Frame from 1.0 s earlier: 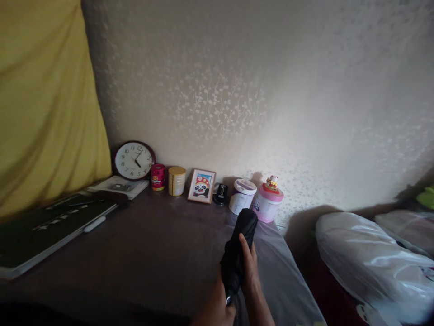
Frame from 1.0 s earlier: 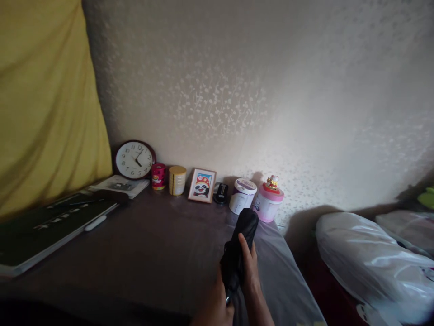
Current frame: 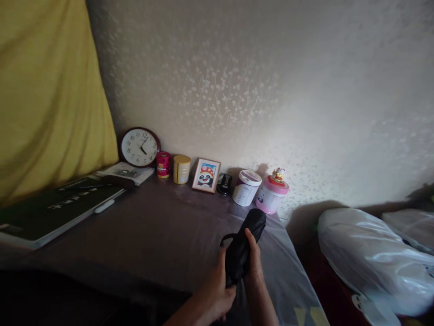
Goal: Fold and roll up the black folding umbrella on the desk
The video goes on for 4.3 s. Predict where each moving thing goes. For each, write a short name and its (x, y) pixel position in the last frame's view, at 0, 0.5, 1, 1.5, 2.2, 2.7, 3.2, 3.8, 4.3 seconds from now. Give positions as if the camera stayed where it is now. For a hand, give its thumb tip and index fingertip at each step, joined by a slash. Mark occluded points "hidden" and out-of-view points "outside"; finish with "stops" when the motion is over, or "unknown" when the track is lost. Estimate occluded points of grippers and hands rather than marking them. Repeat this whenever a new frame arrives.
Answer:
black folding umbrella: (242, 248) (240, 244) (240, 247) (238, 250) (230, 247) (228, 253) (230, 253) (229, 258) (227, 260)
left hand: (234, 289)/(228, 250) (224, 287)/(225, 249) (229, 288)/(226, 246) (239, 292)/(228, 248) (222, 280)/(225, 241) (214, 288)/(223, 252) (212, 284)/(231, 258) (208, 292)/(220, 257) (209, 293)/(215, 257)
right hand: (246, 231)/(239, 234) (243, 231)/(240, 230) (243, 232)/(238, 232) (244, 233)/(234, 235) (234, 241)/(244, 233) (235, 259)/(234, 257) (243, 268)/(243, 267) (227, 252)/(227, 253) (244, 240)/(240, 241)

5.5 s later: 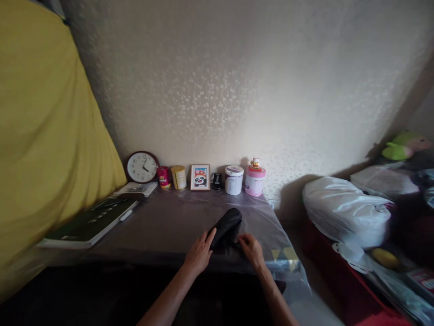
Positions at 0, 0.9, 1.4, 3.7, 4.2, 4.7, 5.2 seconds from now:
black folding umbrella: (224, 230) (222, 226) (219, 228) (221, 219) (222, 217) (225, 230) (228, 230)
left hand: (208, 251)/(215, 229) (205, 251)/(211, 228) (206, 249)/(210, 228) (211, 239)/(202, 254) (218, 237)/(214, 247) (217, 252)/(218, 241) (217, 255)/(221, 235)
right hand: (239, 237)/(237, 239) (235, 234)/(225, 232) (252, 245)/(245, 246) unknown

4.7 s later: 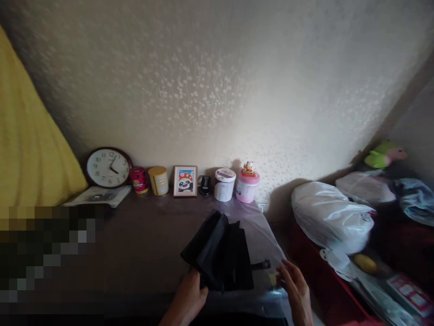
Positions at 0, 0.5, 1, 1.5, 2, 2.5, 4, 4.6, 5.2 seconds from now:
black folding umbrella: (216, 253) (221, 260) (224, 260) (222, 261) (222, 262) (224, 257) (227, 259) (223, 258) (222, 259)
left hand: (206, 287)/(208, 269) (206, 293)/(212, 262) (208, 296)/(205, 259) (201, 308)/(208, 269) (204, 297)/(206, 269) (204, 294)/(220, 265) (201, 296)/(214, 259) (201, 298)/(213, 259) (204, 294)/(210, 269)
right hand: (280, 266)/(280, 261) (232, 242)/(223, 236) (232, 242)/(224, 231) (218, 232)/(214, 233) (213, 237)/(211, 239) (216, 250)/(211, 250) (260, 245)/(255, 243) (235, 240)/(234, 241) (216, 237)/(218, 233)

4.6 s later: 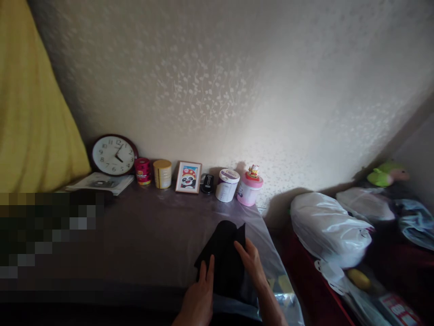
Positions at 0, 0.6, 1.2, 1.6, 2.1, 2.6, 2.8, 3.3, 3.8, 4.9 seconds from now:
left hand: (198, 296)/(212, 259) (201, 292)/(208, 268) (203, 292)/(215, 261) (201, 286)/(216, 260) (201, 289)/(214, 259) (201, 295)/(214, 259) (200, 293)/(213, 259) (202, 295)/(212, 260) (207, 292)/(214, 267) (203, 283)/(214, 256)
right hand: (236, 241)/(235, 243) (216, 237)/(218, 233) (210, 250)/(203, 251) (218, 236)/(212, 236) (233, 222)/(230, 223) (255, 253)/(251, 256) (252, 253)/(250, 254) (237, 237)/(235, 243) (219, 231)/(222, 227) (216, 244)/(210, 241)

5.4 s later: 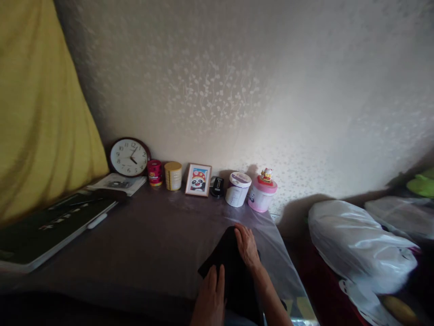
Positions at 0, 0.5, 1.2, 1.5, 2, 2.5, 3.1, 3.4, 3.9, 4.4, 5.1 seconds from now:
left hand: (213, 297)/(222, 268) (216, 299)/(222, 267) (211, 314)/(221, 266) (210, 312)/(221, 269) (210, 312)/(220, 268) (210, 309)/(217, 265) (208, 313)/(218, 268) (208, 312)/(218, 280) (216, 299)/(220, 281) (214, 301)/(221, 267) (214, 298)/(219, 267)
right hand: (236, 232)/(232, 226) (248, 233)/(244, 231) (261, 263)/(257, 265) (262, 263)/(258, 265) (259, 256)/(254, 263) (260, 256)/(260, 267) (240, 235)/(238, 235) (229, 237)/(228, 232) (221, 250)/(214, 247) (227, 255)/(220, 248) (231, 240)/(225, 234)

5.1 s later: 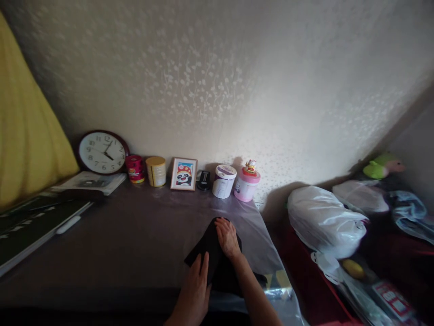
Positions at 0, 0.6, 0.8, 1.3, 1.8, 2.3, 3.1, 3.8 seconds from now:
left hand: (202, 283)/(207, 255) (196, 286)/(201, 250) (196, 286)/(200, 251) (196, 289)/(201, 251) (196, 298)/(204, 255) (199, 297)/(204, 258) (194, 295)/(202, 258) (195, 294)/(200, 257)

